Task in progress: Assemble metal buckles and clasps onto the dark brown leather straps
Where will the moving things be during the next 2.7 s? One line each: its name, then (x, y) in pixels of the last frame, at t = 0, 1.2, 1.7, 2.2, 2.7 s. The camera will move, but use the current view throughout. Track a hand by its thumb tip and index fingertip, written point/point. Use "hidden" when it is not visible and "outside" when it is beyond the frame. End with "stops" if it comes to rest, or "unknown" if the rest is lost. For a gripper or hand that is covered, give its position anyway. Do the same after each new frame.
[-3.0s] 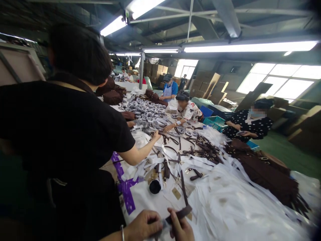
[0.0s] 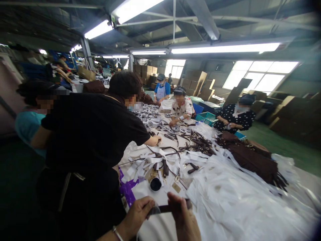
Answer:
dark brown strap in translucent sleeve: (160, 210) (181, 207) (179, 217) (188, 211) (194, 193)
left hand: (159, 202)/(157, 216) (179, 199)/(179, 202) (182, 211)/(184, 200) (185, 213)/(190, 208) (193, 211)/(196, 221)
right hand: (180, 202)/(169, 196) (186, 202)/(178, 205) (187, 213)/(179, 203) (198, 210)/(188, 216) (206, 177)/(197, 171)

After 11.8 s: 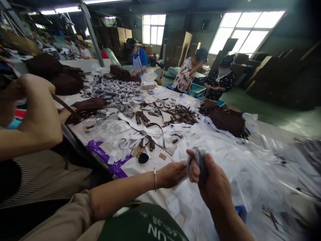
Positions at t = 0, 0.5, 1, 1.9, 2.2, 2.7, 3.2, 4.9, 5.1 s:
dark brown strap in translucent sleeve: (198, 164) (179, 185) (171, 208) (145, 186) (131, 172) (120, 171) (124, 169) (120, 182) (122, 180)
left hand: (190, 175)/(193, 179) (181, 188)/(178, 193) (171, 188)/(181, 194) (145, 176)/(146, 172) (130, 163)/(134, 161) (122, 163)/(126, 161) (126, 159)/(131, 157) (121, 172)/(125, 170) (123, 171)/(125, 169)
right hand: (209, 155)/(190, 153) (181, 190)/(183, 188) (174, 196)/(165, 212) (149, 175)/(148, 175) (146, 155)/(143, 159) (145, 151)/(147, 151) (149, 158)/(151, 159) (148, 175)/(150, 174) (149, 173)/(150, 173)

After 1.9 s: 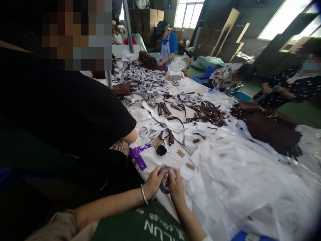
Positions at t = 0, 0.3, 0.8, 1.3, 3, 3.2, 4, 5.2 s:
dark brown strap in translucent sleeve: (166, 179) (152, 162) (142, 158) (147, 157) (141, 168) (142, 166) (146, 167) (144, 169)
left hand: (167, 170)/(167, 166) (153, 154)/(156, 152) (145, 151)/(148, 150) (149, 148)/(153, 147) (143, 159)/(145, 158) (144, 158)/(146, 157) (148, 158)/(149, 157) (147, 161)/(147, 159)
right hand: (171, 171)/(169, 170) (168, 149)/(163, 151) (164, 143)/(166, 144) (169, 151)/(169, 153) (164, 167)/(166, 167) (165, 165)/(167, 166) stops

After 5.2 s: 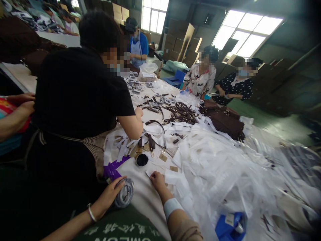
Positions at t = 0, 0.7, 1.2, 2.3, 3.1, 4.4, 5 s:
dark brown strap in translucent sleeve: (124, 193) (128, 190) (151, 173) (186, 191) (188, 189) (194, 198) (191, 197)
small tan wrapping strip: (148, 175) (155, 175) (158, 186) (183, 187) hidden hidden hidden
left hand: (126, 182)/(127, 178) (130, 179)/(131, 175) (150, 170)/(151, 160) (186, 198)/(186, 172) (185, 202)/(191, 194) (200, 211)/(192, 209) (193, 213)/(189, 208)
right hand: (150, 177)/(152, 178) (156, 173)/(156, 178) (158, 189)/(159, 194) (188, 195)/(185, 196) (190, 194)/(183, 199) unknown

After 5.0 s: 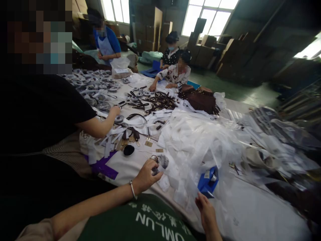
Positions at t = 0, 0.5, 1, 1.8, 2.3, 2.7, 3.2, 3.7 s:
dark brown strap in translucent sleeve: (160, 163) (154, 162) (149, 162) (151, 162) (149, 161) (152, 164) stops
left hand: (162, 174)/(160, 172) (155, 173)/(153, 168) (151, 171)/(148, 167) (152, 173)/(149, 168) (150, 171)/(148, 166) (152, 174)/(150, 170) (152, 178)/(151, 173) (153, 169)/(153, 170)
right hand: (198, 193)/(197, 198) (156, 170)/(159, 177) (156, 173)/(158, 165) (153, 173)/(153, 174) (154, 174)/(157, 178) (151, 171)/(155, 173) (156, 175)/(155, 175) (159, 167)/(159, 170)

